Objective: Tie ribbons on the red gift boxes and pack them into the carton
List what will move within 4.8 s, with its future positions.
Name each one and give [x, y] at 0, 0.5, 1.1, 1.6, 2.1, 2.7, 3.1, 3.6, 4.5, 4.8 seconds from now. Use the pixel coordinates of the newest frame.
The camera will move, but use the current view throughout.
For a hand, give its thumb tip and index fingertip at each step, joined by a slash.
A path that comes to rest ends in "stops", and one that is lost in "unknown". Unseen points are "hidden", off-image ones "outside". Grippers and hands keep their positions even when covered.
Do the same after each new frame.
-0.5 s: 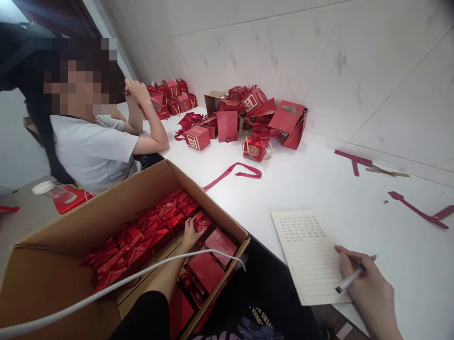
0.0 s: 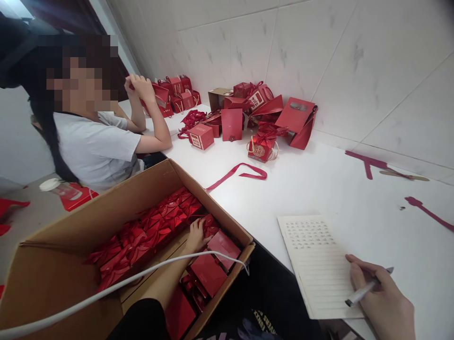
red gift box with ribbon bow: [209, 227] [210, 227] [197, 235] [203, 227] [204, 217] hidden hidden hidden hidden hidden
pen with black cap: [369, 287] [369, 287] hidden hidden hidden [394, 314] [364, 244] [363, 250] [370, 262] [362, 252]
left hand: [209, 234]/[205, 219] [208, 237]/[205, 217] [196, 249]/[188, 226] [203, 238]/[196, 217] [205, 225]/[198, 210] [263, 205]/[263, 204] [292, 222]/[286, 215] stops

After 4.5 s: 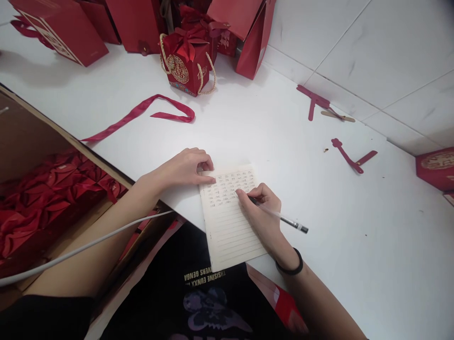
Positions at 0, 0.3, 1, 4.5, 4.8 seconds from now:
pen with black cap: [277, 214] [272, 206] [271, 205] [289, 262] [226, 161]
lined notepad: [233, 216] [232, 216] [233, 215] [230, 238] [230, 238]
red gift box with gold floral print: hidden [145, 26] [145, 26] [164, 136] [175, 146]
left hand: [214, 181]/[210, 173] [214, 181]/[210, 173] [215, 181]/[210, 173] [149, 143]/[144, 120] [160, 152]/[157, 126]
right hand: [238, 191]/[251, 202] [243, 191]/[258, 206] [244, 194]/[259, 207] [276, 244]/[274, 216] [207, 142]/[205, 124]

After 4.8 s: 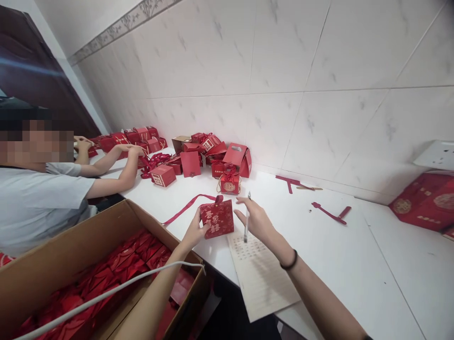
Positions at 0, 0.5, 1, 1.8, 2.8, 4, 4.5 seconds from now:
pen with black cap: [247, 218] [235, 208] [233, 218] [230, 216] stops
red gift box with gold floral print: [217, 218] [222, 222] [222, 233] [217, 222] stops
left hand: [210, 222]/[209, 209] [225, 233]/[219, 215] [218, 212]/[214, 202] [214, 211]/[218, 202] stops
right hand: [237, 211]/[236, 204] [223, 201]/[231, 202] [227, 210]/[221, 214] [221, 208]/[220, 211] stops

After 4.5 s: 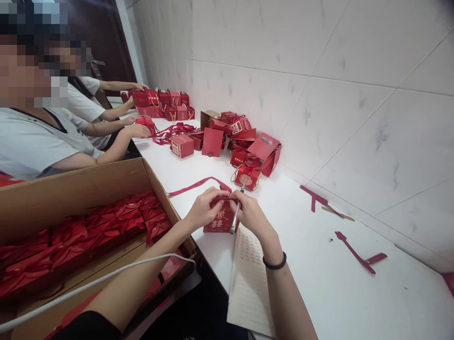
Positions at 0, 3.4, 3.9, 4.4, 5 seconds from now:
pen with black cap: [237, 211] hidden [239, 239] [280, 280] [300, 275]
lined notepad: [253, 282] [253, 282] [248, 293] [259, 274] [262, 272]
red gift box with gold floral print: [221, 215] outside outside hidden hidden
left hand: [220, 201]/[229, 193] outside unknown

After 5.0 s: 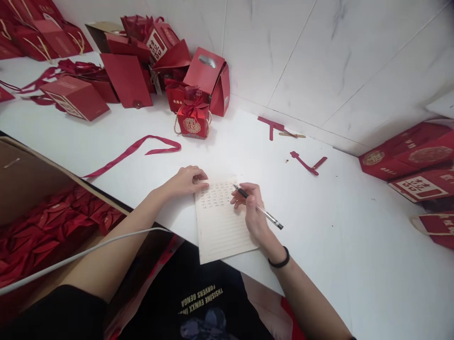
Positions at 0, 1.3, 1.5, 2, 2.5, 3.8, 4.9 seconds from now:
pen with black cap: [258, 207] [256, 200] [256, 200] [257, 200] [266, 197] [258, 203] [202, 175]
shiny red gift box with bow and red cord handles: hidden hidden hidden hidden [129, 112] [118, 110] [154, 194]
left hand: [208, 185]/[205, 183] [207, 187]/[205, 184] [207, 187]/[205, 183] [206, 187]/[205, 184] [206, 187]/[204, 184] [126, 130]/[92, 103] [138, 209]/[137, 215]
right hand: [247, 193]/[240, 187] [234, 196]/[245, 205] [235, 196]/[247, 204] [237, 196]/[249, 204] [244, 190]/[253, 202] [240, 184]/[234, 197] [174, 169]/[186, 168]

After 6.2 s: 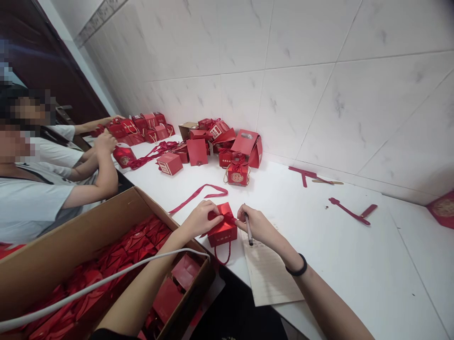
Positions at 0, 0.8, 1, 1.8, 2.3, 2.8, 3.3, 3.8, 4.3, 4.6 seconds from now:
pen with black cap: [248, 228] [247, 230] [247, 233] [251, 243] [216, 252] [220, 258] [245, 227] [248, 237] [241, 215] [244, 214]
left hand: [222, 216]/[220, 219] [220, 216]/[220, 219] [221, 216]/[220, 219] [224, 217]/[224, 220] [225, 218]/[223, 220] [225, 218]/[223, 221] [226, 219]/[224, 221] [224, 218]/[224, 220] [213, 225]/[218, 218] [212, 226]/[213, 224]
right hand: [236, 221]/[240, 221] [241, 225]/[243, 225] [241, 227]/[243, 226] [248, 233]/[247, 235] [215, 236]/[214, 246] [213, 244]/[218, 255] [233, 220]/[239, 220] [242, 229]/[247, 230] [232, 210]/[234, 209] [233, 210]/[236, 206]

